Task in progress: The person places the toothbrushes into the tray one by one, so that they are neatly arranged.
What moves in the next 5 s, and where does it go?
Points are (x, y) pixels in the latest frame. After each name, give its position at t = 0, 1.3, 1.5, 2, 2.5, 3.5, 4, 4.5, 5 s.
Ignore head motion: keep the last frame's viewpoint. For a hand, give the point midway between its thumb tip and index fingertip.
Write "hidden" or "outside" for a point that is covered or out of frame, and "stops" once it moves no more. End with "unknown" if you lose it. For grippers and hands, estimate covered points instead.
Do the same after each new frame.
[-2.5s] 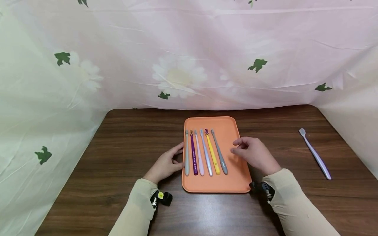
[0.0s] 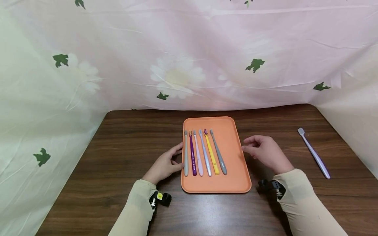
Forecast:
right hand: (247, 146) (253, 143) (253, 143) (254, 143) (256, 141) (262, 140) (264, 140) (265, 139) (267, 138)

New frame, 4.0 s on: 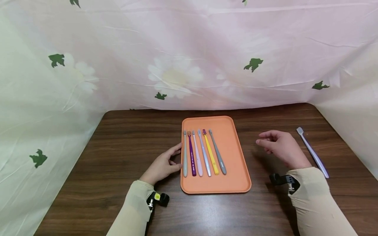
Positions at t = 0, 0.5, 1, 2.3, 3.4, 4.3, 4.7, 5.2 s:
right hand: (262, 139) (263, 139) (266, 138) (271, 137) (276, 136) (281, 136) (284, 135) (288, 136)

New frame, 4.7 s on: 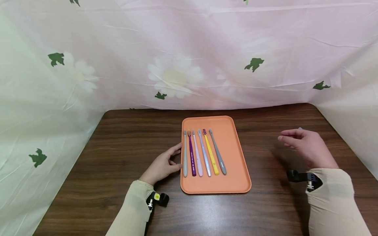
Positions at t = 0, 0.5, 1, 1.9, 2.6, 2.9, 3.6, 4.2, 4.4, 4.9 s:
right hand: (285, 136) (288, 136) (291, 136) (299, 137) (304, 137) (307, 137) (308, 140) (312, 141) (313, 141) (316, 143)

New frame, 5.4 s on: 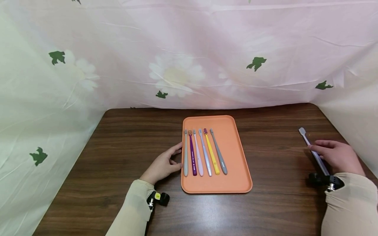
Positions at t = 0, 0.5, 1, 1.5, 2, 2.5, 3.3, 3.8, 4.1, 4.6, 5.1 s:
lavender toothbrush with wide head: (315, 153) (315, 153) (315, 154) (315, 154) (313, 153) (309, 152) (302, 150) (295, 148) (292, 147) (286, 147) (280, 147)
right hand: (319, 145) (319, 149) (319, 152) (319, 153) (316, 151) (312, 150) (303, 146) (297, 145) (292, 145) (287, 144) (281, 145)

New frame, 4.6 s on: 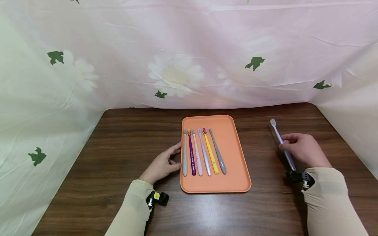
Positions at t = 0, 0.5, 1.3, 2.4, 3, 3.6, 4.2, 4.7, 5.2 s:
lavender toothbrush with wide head: (284, 146) (278, 146) (273, 146) (262, 145) (258, 147) (252, 148) (248, 148) (243, 147) (239, 148)
right hand: (285, 144) (279, 144) (274, 144) (264, 144) (260, 146) (253, 146) (249, 146) (244, 145) (240, 146)

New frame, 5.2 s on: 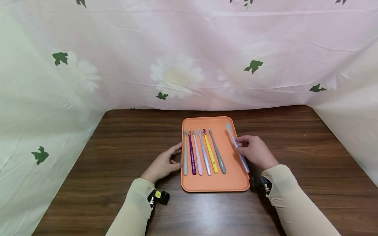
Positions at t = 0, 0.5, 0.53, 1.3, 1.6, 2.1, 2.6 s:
lavender toothbrush with wide head: (238, 148) (235, 148) (234, 149) (229, 150) (227, 151) stops
right hand: (239, 146) (237, 146) (236, 146) (230, 148) (227, 148) stops

